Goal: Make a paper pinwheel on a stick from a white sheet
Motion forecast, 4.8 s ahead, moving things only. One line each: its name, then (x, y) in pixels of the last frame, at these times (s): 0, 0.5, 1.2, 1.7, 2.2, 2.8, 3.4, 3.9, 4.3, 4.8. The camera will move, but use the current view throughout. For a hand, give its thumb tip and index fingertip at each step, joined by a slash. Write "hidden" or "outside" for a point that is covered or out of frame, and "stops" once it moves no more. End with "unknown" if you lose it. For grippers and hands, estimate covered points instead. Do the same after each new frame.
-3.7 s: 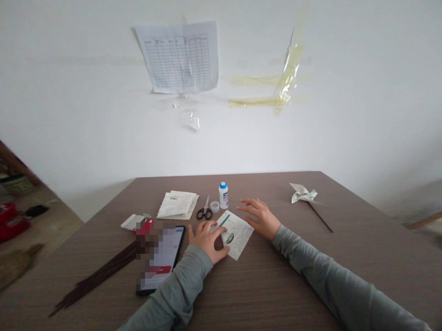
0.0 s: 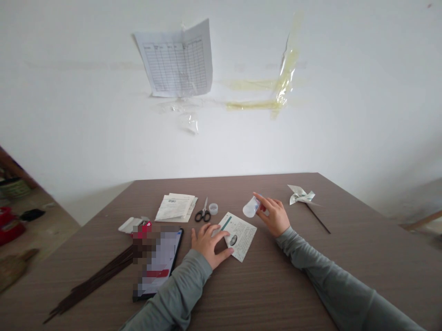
white glue bottle with blue top: (251, 207) (250, 210) (243, 216) (242, 216) (242, 216) (243, 216) (245, 214) (255, 205) (256, 212) (254, 206)
right hand: (256, 208)/(250, 195) (240, 217)/(245, 219) (237, 225)/(242, 226) (238, 227)/(242, 227) (238, 226)/(242, 226) (237, 226)/(242, 226) (237, 224)/(242, 223) (241, 211)/(244, 213) (246, 214)/(243, 203) (252, 207)/(249, 199)

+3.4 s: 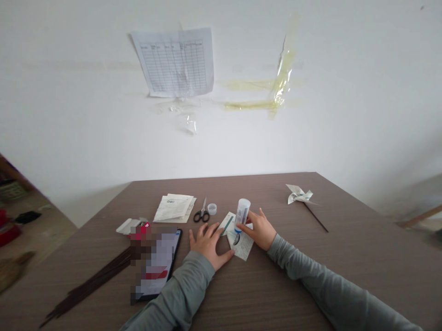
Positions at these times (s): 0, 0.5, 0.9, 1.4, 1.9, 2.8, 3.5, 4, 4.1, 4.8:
white glue bottle with blue top: (242, 214) (252, 205) (253, 212) (251, 206) (250, 205) (248, 204) (225, 196) (220, 198) stops
printed white paper square: (238, 236) (238, 236) (238, 236) (237, 237) (237, 237) (236, 238) (230, 238) stops
left hand: (227, 254)/(225, 230) (226, 254)/(223, 230) (226, 254)/(223, 231) (226, 257)/(224, 233) (224, 256)/(226, 234) (223, 257)/(225, 232) (214, 256)/(219, 233) (213, 256)/(218, 232) (213, 255)/(217, 232) (219, 251)/(223, 232)
right hand: (234, 225)/(239, 223) (238, 211)/(241, 214) (243, 215)/(241, 203) (249, 207)/(246, 199) (252, 210)/(243, 205) (243, 211)/(247, 203) (219, 203)/(222, 196) (218, 205)/(217, 197) (218, 205)/(217, 197) (235, 237)/(231, 235)

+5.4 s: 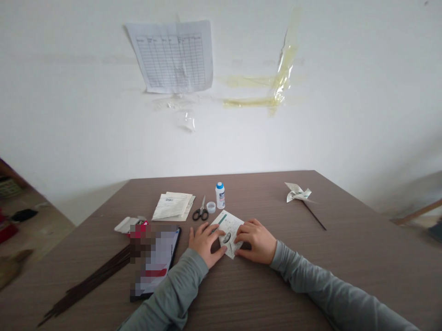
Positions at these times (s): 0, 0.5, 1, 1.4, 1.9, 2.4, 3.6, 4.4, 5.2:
right hand: (234, 252)/(232, 246) (240, 241)/(232, 245) (236, 237)/(231, 234) (235, 236)/(230, 238) stops

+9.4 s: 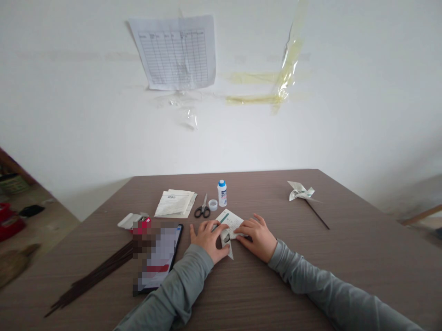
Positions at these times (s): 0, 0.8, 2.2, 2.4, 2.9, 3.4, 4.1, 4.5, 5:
left hand: (224, 248)/(228, 227) (224, 247)/(229, 228) (222, 247)/(229, 231) (222, 247)/(230, 229) (221, 247)/(229, 232) (222, 247)/(229, 232) (222, 246)/(226, 225) (219, 250)/(229, 225) (214, 243)/(224, 218)
right hand: (237, 236)/(232, 237) (237, 236)/(232, 236) (236, 236)/(231, 236) (236, 235)/(230, 236) (237, 236)/(230, 236) (237, 236)/(230, 236) (238, 235)/(231, 236) (241, 231)/(232, 229) (248, 231)/(234, 231)

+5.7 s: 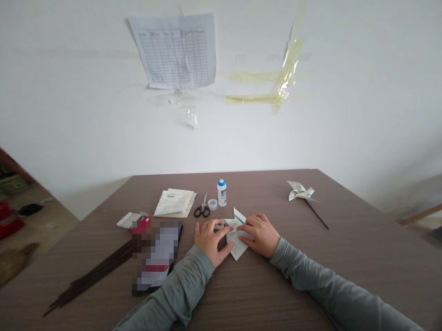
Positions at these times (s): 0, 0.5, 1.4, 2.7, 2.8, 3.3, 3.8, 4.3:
white glue bottle with blue top: (222, 193) (222, 193) (222, 193) (222, 193) (222, 193) (220, 193) (224, 193) (247, 200)
left hand: (225, 243)/(231, 229) (224, 246)/(231, 235) (225, 247)/(230, 235) (223, 249)/(226, 233) (222, 249)/(225, 233) (218, 247)/(222, 232) (218, 247)/(222, 232) (222, 249)/(226, 232)
right hand: (239, 235)/(235, 230) (240, 235)/(232, 233) (240, 235)/(233, 233) (239, 207)/(226, 199) (236, 203)/(222, 196) (227, 200)/(212, 195) (231, 198)/(215, 194) (254, 204)/(240, 202)

